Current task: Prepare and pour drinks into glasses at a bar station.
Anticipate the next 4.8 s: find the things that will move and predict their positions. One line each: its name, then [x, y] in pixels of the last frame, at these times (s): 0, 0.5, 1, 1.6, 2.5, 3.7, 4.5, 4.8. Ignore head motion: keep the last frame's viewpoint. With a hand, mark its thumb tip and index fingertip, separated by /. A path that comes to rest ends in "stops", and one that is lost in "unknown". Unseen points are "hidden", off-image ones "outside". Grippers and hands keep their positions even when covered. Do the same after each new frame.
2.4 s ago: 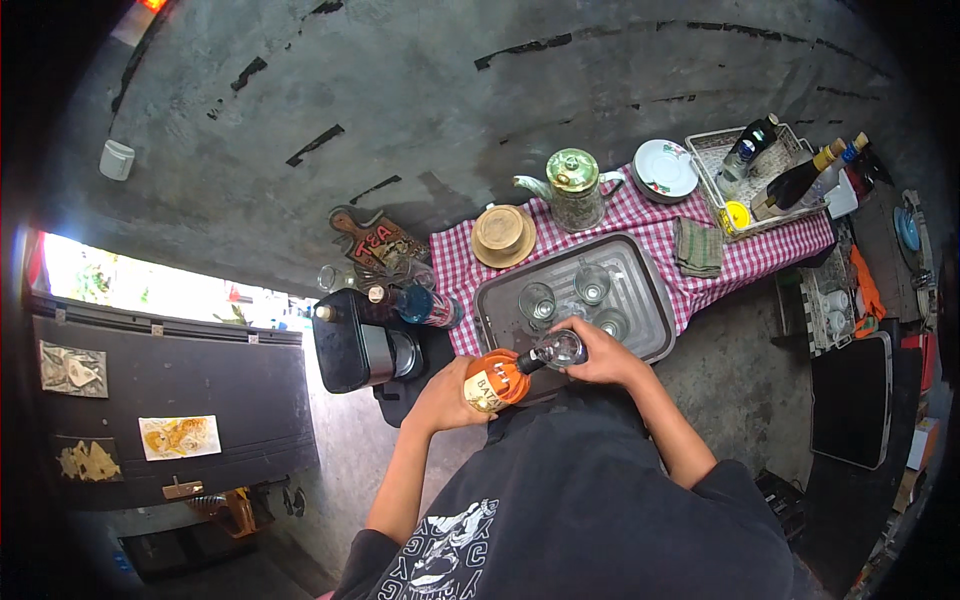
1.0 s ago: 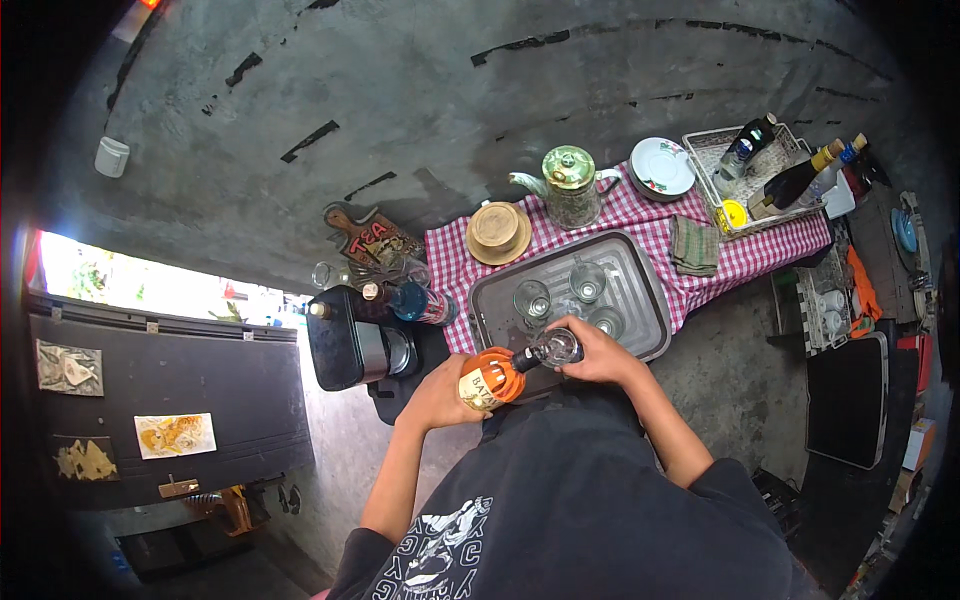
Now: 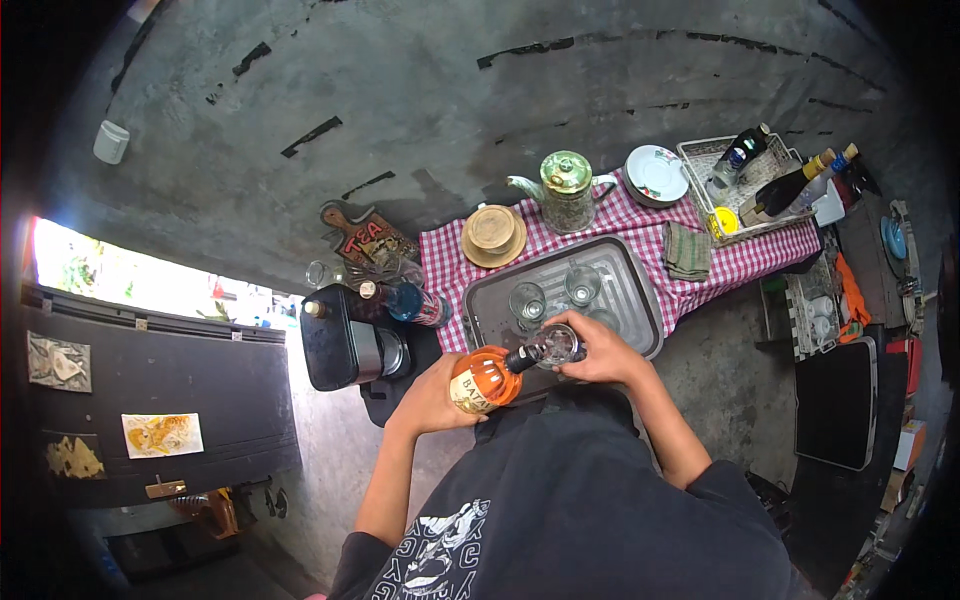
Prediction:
orange liquor bottle with cream label: [486, 379] [470, 375] [463, 374] [427, 370] [438, 360] [434, 373] stops
clear drinking glass: [557, 345] [559, 329] [545, 324] [499, 337] [487, 351] [468, 351] [535, 341] [554, 348]
left hand: [483, 421]/[472, 364] [476, 426]/[458, 346] [488, 425]/[465, 343] [473, 417]/[445, 355] [474, 393]/[450, 348] [459, 398]/[437, 366] [499, 412]/[488, 398] [525, 385]/[515, 363]
right hand: [559, 368]/[550, 326] [562, 366]/[545, 301] [543, 364]/[526, 297] [498, 369]/[478, 319] [480, 373]/[480, 337] [464, 376]/[460, 337] [535, 362]/[526, 323] [553, 369]/[548, 327]

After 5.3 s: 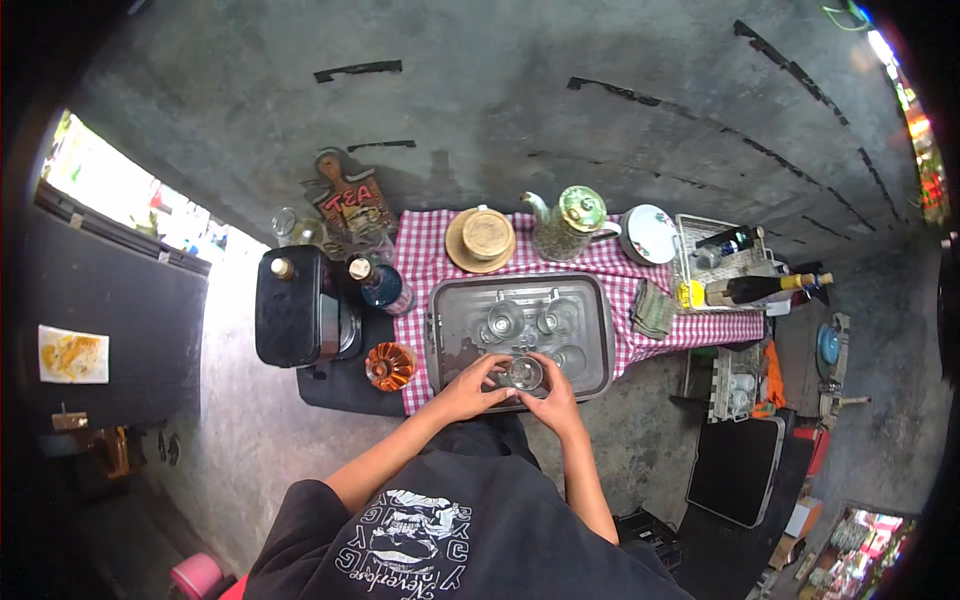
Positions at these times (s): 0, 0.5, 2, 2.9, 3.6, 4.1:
left hand: [510, 394]/[510, 359] [514, 391]/[518, 360] [509, 371]/[507, 357] [505, 369]/[506, 357] [502, 375]/[505, 357] [504, 385]/[508, 354]

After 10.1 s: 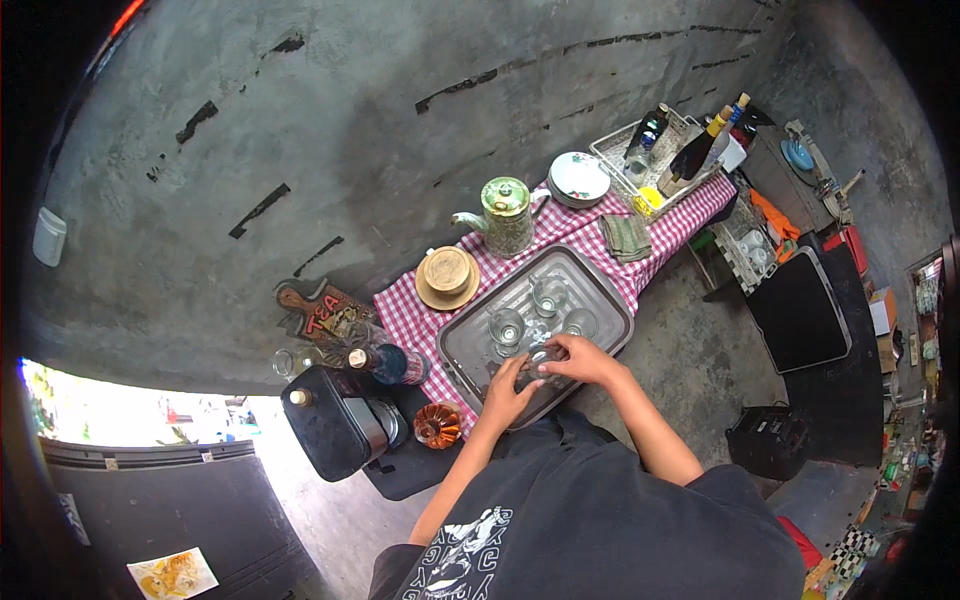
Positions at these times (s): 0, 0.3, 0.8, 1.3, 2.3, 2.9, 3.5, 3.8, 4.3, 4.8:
right hand: [542, 370]/[545, 346] [541, 369]/[545, 347] [541, 368]/[546, 347] [543, 369]/[547, 347] [542, 377]/[542, 353] [563, 385]/[537, 345] [563, 377]/[536, 348] stops

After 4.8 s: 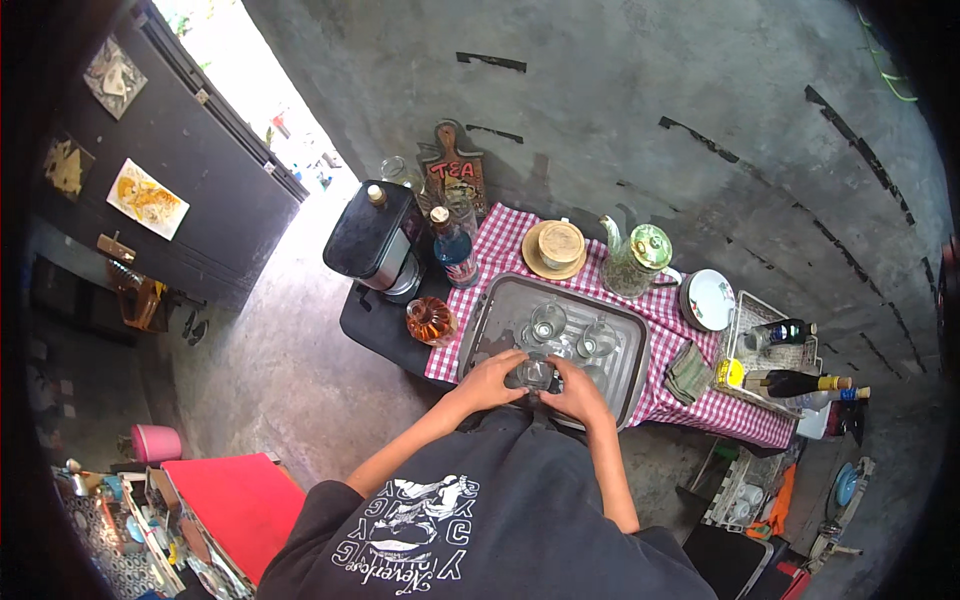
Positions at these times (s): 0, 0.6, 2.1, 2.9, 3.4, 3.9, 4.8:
left hand: [524, 392]/[527, 356] [521, 392]/[524, 356] [523, 391]/[523, 355] [538, 368]/[529, 350] [534, 356]/[528, 351] [530, 359]/[521, 355] [525, 395]/[525, 361]
right hand: [540, 394]/[549, 359] [539, 395]/[547, 361] [537, 392]/[548, 362] [548, 366]/[557, 356] [550, 352]/[559, 361] [547, 356]/[556, 360] [532, 390]/[540, 345]

